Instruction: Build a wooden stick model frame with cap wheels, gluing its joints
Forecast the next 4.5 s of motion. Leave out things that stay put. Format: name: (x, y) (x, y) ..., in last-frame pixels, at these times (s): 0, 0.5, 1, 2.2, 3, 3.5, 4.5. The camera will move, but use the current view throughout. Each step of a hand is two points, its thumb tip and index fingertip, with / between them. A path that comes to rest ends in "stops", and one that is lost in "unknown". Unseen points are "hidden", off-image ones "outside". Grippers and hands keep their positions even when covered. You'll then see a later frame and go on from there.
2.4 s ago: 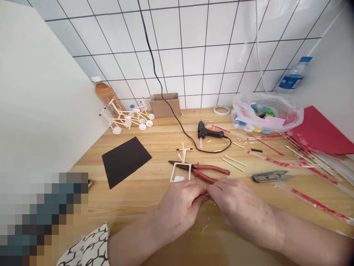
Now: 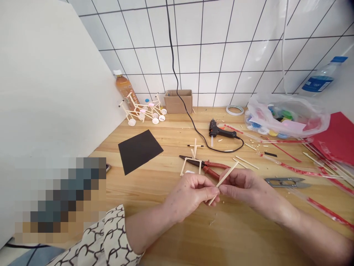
red-handled pliers: (206, 166) (206, 166) (206, 166) (206, 166) (205, 166) (207, 166) (245, 166)
wooden stick frame with white cap wheel: (192, 161) (192, 161) (192, 161) (192, 161) (192, 161) (190, 165) (181, 155)
thin wooden stick: (221, 183) (205, 150) (176, 131) (179, 137) (182, 156) (183, 158) (172, 139)
thin wooden stick: (226, 176) (256, 193) (253, 192) (253, 192) hidden hidden hidden
left hand: (222, 190)/(218, 198) (201, 165)/(203, 172) (177, 144)/(178, 147) (178, 146)/(179, 151) (184, 162)/(182, 167) (183, 162)/(181, 170) (168, 144)/(168, 151)
right hand: (219, 187)/(219, 193) (249, 176)/(255, 185) unknown

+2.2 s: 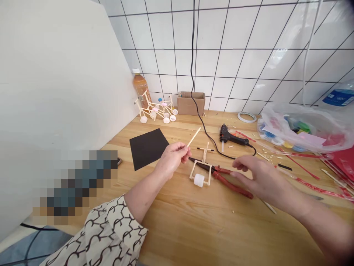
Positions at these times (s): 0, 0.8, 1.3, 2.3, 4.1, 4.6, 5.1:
red-handled pliers: (218, 171) (215, 171) (218, 172) (263, 177) hidden (250, 186) (257, 177)
wooden stick frame with white cap wheel: (202, 166) (202, 166) (201, 168) (192, 158) stops
thin wooden stick: (192, 139) (193, 159) (193, 161) (185, 141) (232, 173) (231, 167) (222, 158)
left hand: (190, 149)/(191, 153) (195, 165)/(192, 170) (193, 165)/(190, 173) (181, 146)/(180, 152) (231, 176)/(233, 186) (230, 170)/(231, 181) (224, 164)/(228, 175)
right hand: (236, 172)/(236, 172) (227, 185)/(221, 173) (228, 182)/(222, 174) (270, 195)/(257, 185) unknown

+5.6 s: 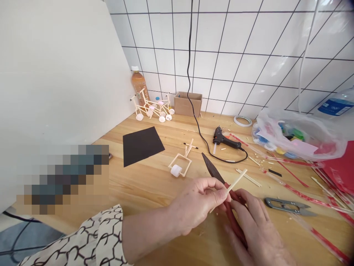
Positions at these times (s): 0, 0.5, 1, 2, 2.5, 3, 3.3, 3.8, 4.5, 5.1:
red-handled pliers: (228, 192) (232, 194) (243, 185) (238, 193) (235, 197) (237, 195) (237, 193) (222, 151) (212, 143) (208, 142)
thin wooden stick: (229, 189) (229, 186) (202, 157) (215, 179) (216, 179) (215, 180) (219, 177) (208, 142) (196, 137) (193, 138)
left hand: (234, 191)/(231, 203) (234, 190)/(229, 203) (204, 158)/(207, 168) (215, 181)/(216, 191) (216, 180)/(216, 191) (216, 176)/(217, 188) (215, 175)/(213, 188) (183, 141)/(182, 146) (184, 144)/(185, 147) (185, 144)/(187, 149)
right hand: (231, 223)/(223, 203) (229, 226)/(222, 210) (259, 228)/(239, 197) unknown

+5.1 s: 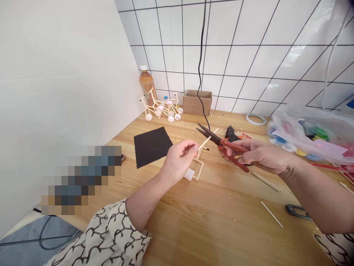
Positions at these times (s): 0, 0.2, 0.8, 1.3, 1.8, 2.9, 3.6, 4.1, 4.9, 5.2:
red-handled pliers: (224, 145) (223, 145) (245, 166) (247, 195) (245, 202) (250, 210) (250, 212) (248, 210) (248, 211) (249, 213)
thin wooden stick: (207, 140) (207, 140) (224, 156) (231, 177) (234, 182) (238, 187) (239, 191) (236, 192) stops
left hand: (199, 147)/(201, 151) (199, 147)/(201, 151) (211, 159)/(210, 160) (231, 184)/(228, 194) (233, 187)/(229, 195) (234, 193)/(232, 202) (233, 197)/(232, 205) (229, 199)/(228, 204) (230, 199)/(228, 205) (229, 200)/(227, 207)
right hand: (238, 163)/(230, 157) (237, 163)/(230, 158) (264, 198)/(248, 181) (272, 241)/(246, 198) (270, 247)/(249, 204) (267, 237)/(242, 210) (270, 250)/(249, 234) (268, 246)/(261, 243) (278, 258)/(266, 243) (279, 261)/(268, 243)

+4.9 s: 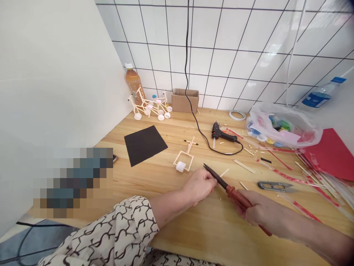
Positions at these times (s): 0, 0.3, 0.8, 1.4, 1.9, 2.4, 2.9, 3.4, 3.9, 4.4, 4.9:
red-handled pliers: (231, 191) (232, 193) (232, 193) (239, 187) (290, 170) (288, 168) (285, 166) stops
thin wooden stick: (220, 177) (219, 178) (219, 179) (218, 180) (212, 177) (194, 159) (191, 140) (194, 134) stops
left hand: (216, 184)/(214, 188) (216, 184)/(214, 189) (215, 185)/(212, 189) (220, 182)/(218, 187) (220, 170)/(214, 172) (201, 147)/(197, 152) (196, 129)/(192, 133) (193, 137)/(188, 139) (189, 146)/(191, 146) (188, 145)/(191, 147) (188, 143)/(188, 144)
right hand: (250, 219)/(243, 210) (250, 220)/(243, 210) (249, 221)/(242, 210) (247, 206)/(244, 203) (284, 174)/(290, 179) unknown

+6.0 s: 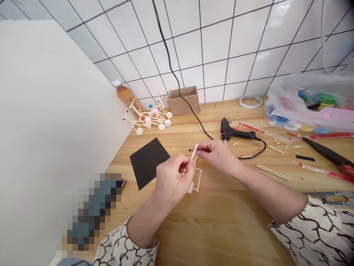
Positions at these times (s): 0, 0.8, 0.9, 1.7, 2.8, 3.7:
wooden stick frame with white cap wheel: (195, 176) (195, 176) (195, 176) (195, 176) (193, 165) (209, 161)
thin wooden stick: (194, 152) (194, 153) (194, 153) (196, 165) (221, 182) (237, 192)
left hand: (189, 162)/(188, 170) (188, 162)/(187, 169) (188, 162)/(187, 168) (197, 176)/(195, 183) (187, 165)/(184, 170) (202, 173)/(201, 176)
right hand: (196, 152)/(191, 157) (195, 154)/(192, 161) (196, 154)/(192, 161) (196, 161)/(200, 170) (222, 176)/(220, 176) (223, 166)/(223, 163)

